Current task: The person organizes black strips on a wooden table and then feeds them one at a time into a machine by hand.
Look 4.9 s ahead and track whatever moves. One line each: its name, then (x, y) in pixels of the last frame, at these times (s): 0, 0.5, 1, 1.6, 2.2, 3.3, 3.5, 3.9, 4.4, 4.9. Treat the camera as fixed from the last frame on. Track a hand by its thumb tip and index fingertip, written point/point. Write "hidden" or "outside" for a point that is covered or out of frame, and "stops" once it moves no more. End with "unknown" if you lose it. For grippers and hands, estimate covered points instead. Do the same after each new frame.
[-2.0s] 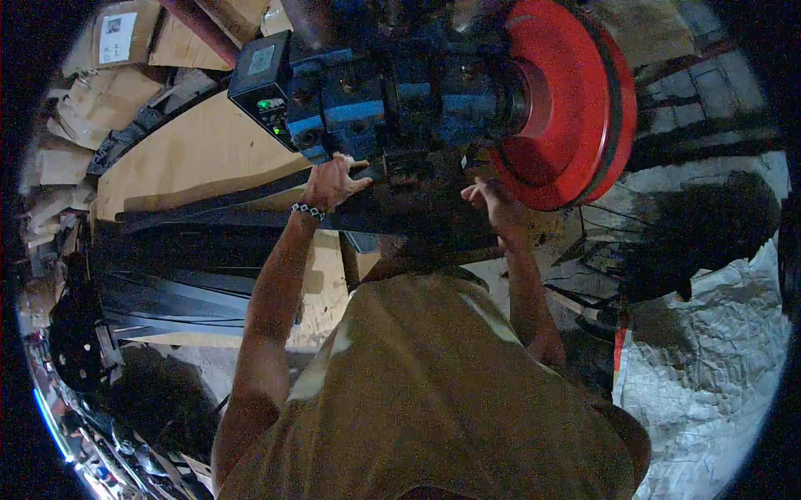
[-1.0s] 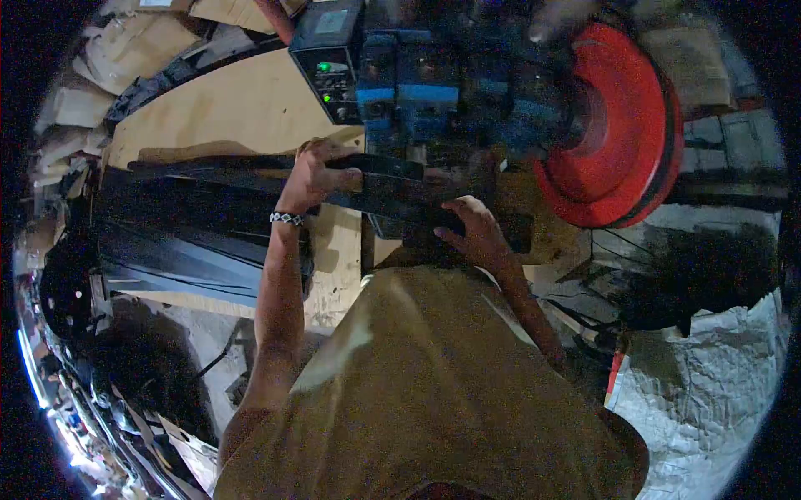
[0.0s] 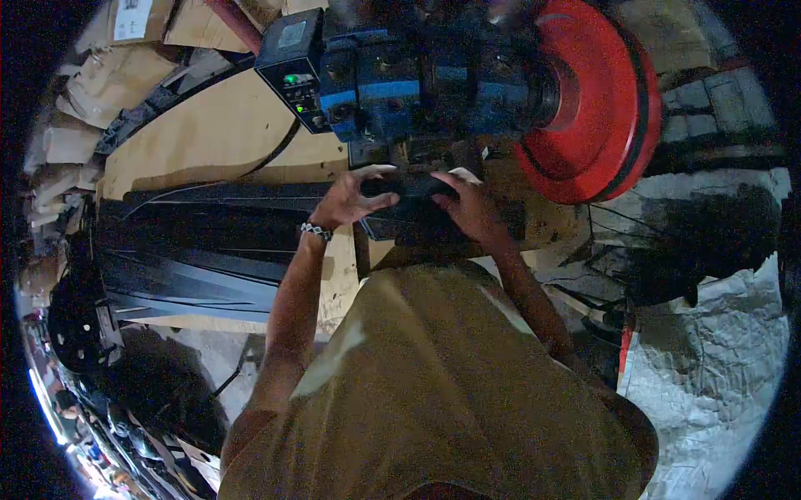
long black strip: (300, 190) (297, 173) (300, 174) (298, 174) (296, 176) (298, 174) (296, 175) (281, 180) (284, 190) (285, 192)
left hand: (387, 191)/(389, 168) (374, 169)/(372, 149) (381, 171)/(377, 150) (381, 172)/(378, 152) (380, 172)/(376, 152) (377, 169)/(376, 150) (367, 172)/(368, 153) (342, 183)/(338, 161) (342, 216)/(351, 189) (350, 220)/(360, 190)
right hand: (437, 197)/(434, 172) (430, 187)/(435, 162) (437, 187)/(439, 160) (472, 177)/(469, 190) (498, 157)/(487, 183) (494, 166)/(482, 197) (471, 180)/(472, 205) (445, 198)/(453, 201) (414, 199)/(413, 180) (403, 212)/(400, 204)

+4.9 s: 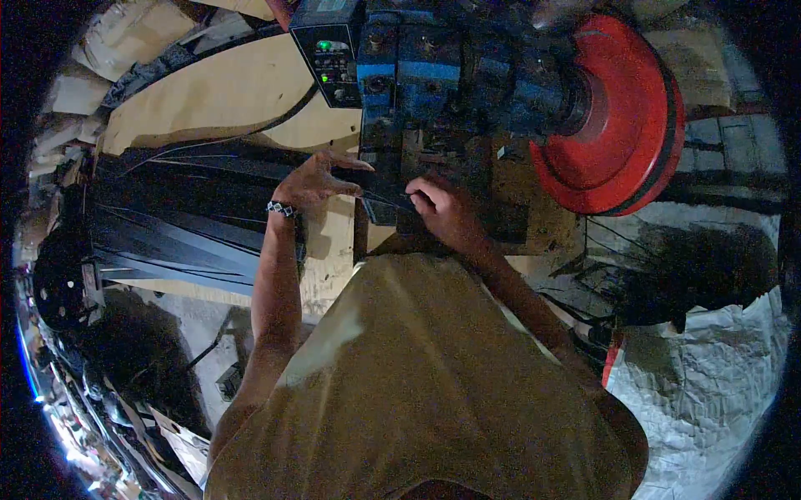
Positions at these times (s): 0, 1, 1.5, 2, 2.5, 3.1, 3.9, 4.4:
long black strip: (294, 162) (277, 145) (289, 125) (281, 139) (281, 139) (281, 139) hidden hidden
long black strip: hidden (333, 182) (338, 180) (329, 168) (310, 162) (311, 159) (269, 143) (266, 145)
left hand: (358, 200)/(372, 171) (307, 158)/(315, 133) (304, 124)/(304, 118) (409, 177)/(411, 159) (395, 152)/(389, 132) (400, 153)/(386, 137) (309, 154)/(315, 135) (391, 170)/(392, 147)
right hand: (413, 200)/(411, 191) (488, 217)/(492, 212) (451, 215)/(454, 195) (454, 183)/(458, 160) (441, 178)/(444, 153) (516, 156)/(505, 180) (442, 219)/(450, 193) (452, 195)/(455, 169)

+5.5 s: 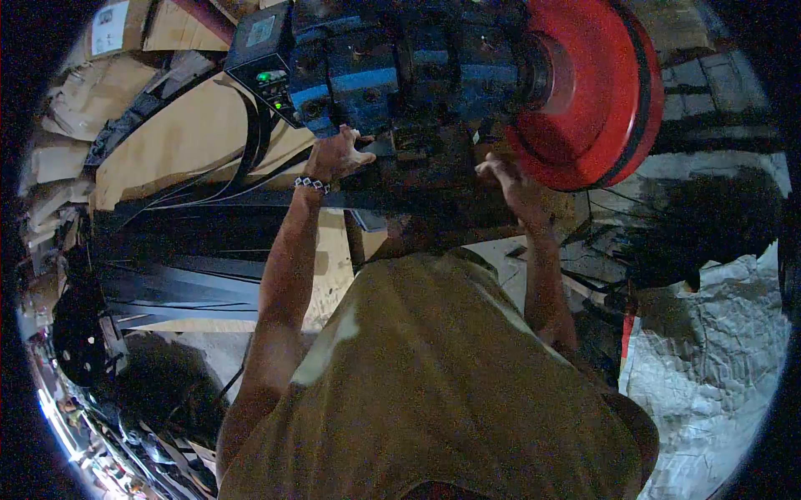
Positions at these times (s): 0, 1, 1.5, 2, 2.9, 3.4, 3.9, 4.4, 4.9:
long black strip: (288, 166) (255, 180) (245, 179) hidden hidden hidden hidden hidden hidden
long black strip: hidden (316, 199) (298, 190) (286, 173) (289, 168) (261, 178) (246, 182) hidden hidden
long black strip: hidden hidden hidden hidden hidden (322, 199) (295, 196) (283, 185) (288, 181)
left hand: (370, 158)/(351, 135) (211, 170)/(230, 158) (386, 183)/(385, 160) (369, 156)/(364, 139) (367, 157)/(365, 140) (277, 173)/(282, 152) (375, 183)/(367, 156) (360, 157)/(357, 137) (372, 159)/(353, 141)
right hand: (489, 157)/(480, 166) (430, 214)/(433, 188) (437, 177)/(437, 152) (419, 175)/(422, 148) (486, 142)/(481, 169) (434, 216)/(435, 191) (437, 188)/(434, 162) (419, 177)/(422, 147) (467, 162)/(463, 164)

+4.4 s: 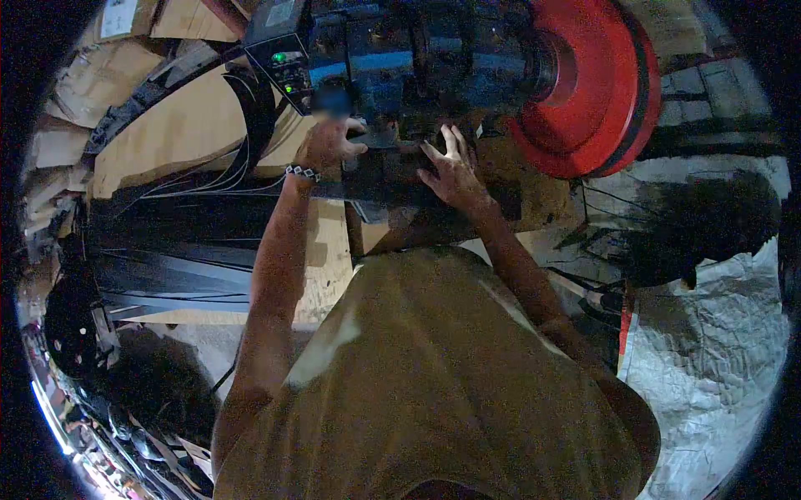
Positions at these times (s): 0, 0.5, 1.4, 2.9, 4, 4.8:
long black strip: (285, 172) (290, 170) (279, 153) (259, 157) (246, 165) (246, 165)
long black strip: hidden hidden hidden (331, 189) (297, 167) (294, 167)
left hand: (364, 148)/(361, 129) (375, 151)/(357, 132) (325, 162)/(320, 142) (288, 157)/(283, 146) (377, 151)/(359, 134) (377, 150)/(367, 132)
right hand: (422, 169)/(426, 140) (470, 154)/(465, 158) (436, 187)/(442, 177) (441, 203)/(442, 180) (434, 168)/(440, 143) (480, 145)/(476, 175)

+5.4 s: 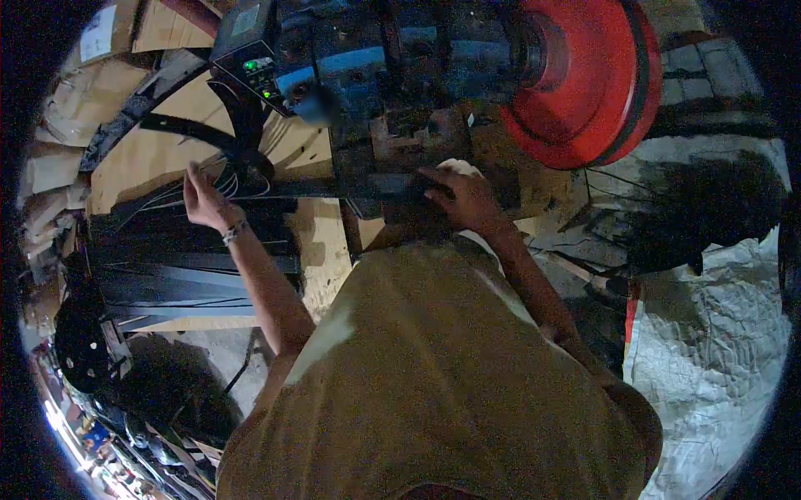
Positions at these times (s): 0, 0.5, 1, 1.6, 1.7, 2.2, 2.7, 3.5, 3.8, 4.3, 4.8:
long black strip: (325, 187) (294, 185) (279, 168) (282, 164) (282, 165) (280, 160) (265, 164) hidden hidden hidden hidden
long black strip: hidden hidden hidden hidden hidden hidden (323, 187) (284, 168) (285, 165) (286, 162) (256, 160)
left hand: (196, 165)/(204, 160) (375, 167)/(373, 140) (357, 146)/(351, 125) (365, 147)/(346, 122) (363, 147)/(345, 122) (353, 147)/(348, 128) (218, 158)/(215, 153) (359, 149)/(349, 124) (358, 150)/(348, 127) (359, 151)/(349, 126) (286, 166)/(287, 144)
right hand: (430, 194)/(426, 170) (430, 153)/(426, 132) (416, 156)/(419, 133) (474, 143)/(470, 147) (484, 132)/(477, 142) (437, 179)/(451, 175) (431, 184)/(429, 159) (411, 163)/(413, 133) (434, 158)/(441, 138) (483, 122)/(483, 153) (431, 200)/(436, 178)

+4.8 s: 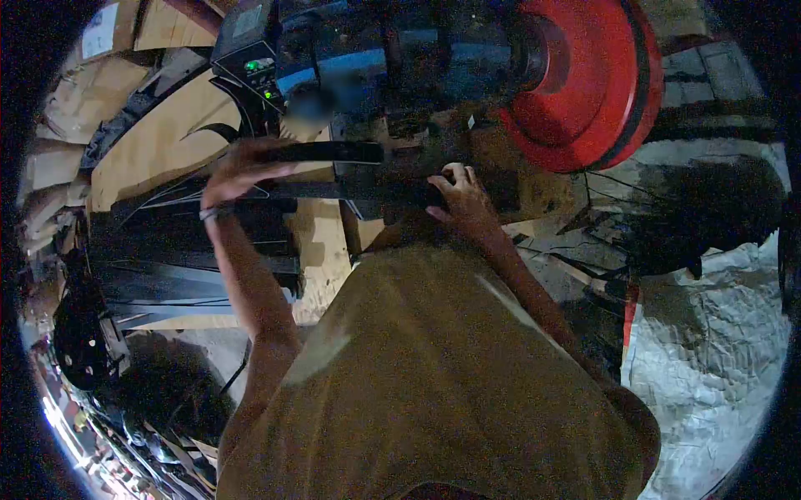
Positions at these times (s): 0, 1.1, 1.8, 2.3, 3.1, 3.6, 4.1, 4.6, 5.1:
long black strip: (325, 190) (281, 172) (285, 172) (283, 156) hidden hidden hidden hidden hidden
long black strip: hidden hidden hidden (330, 189) (296, 181) (282, 165) (285, 167) (284, 168) (252, 167)
left hand: (286, 167)/(288, 144) (363, 148)/(353, 127) (363, 152)/(356, 131) (347, 148)/(343, 128) (377, 170)/(372, 147) (364, 144)/(355, 124) (365, 145)/(356, 127) (358, 143)/(350, 127) (176, 191)/(173, 191)
right hand: (430, 202)/(436, 180) (414, 160)/(419, 133) (484, 126)/(478, 149) (439, 186)/(448, 180) (440, 162)/(439, 140) (414, 160)/(416, 134) (481, 139)/(475, 149) (448, 173)/(459, 181) (432, 194)/(440, 170)

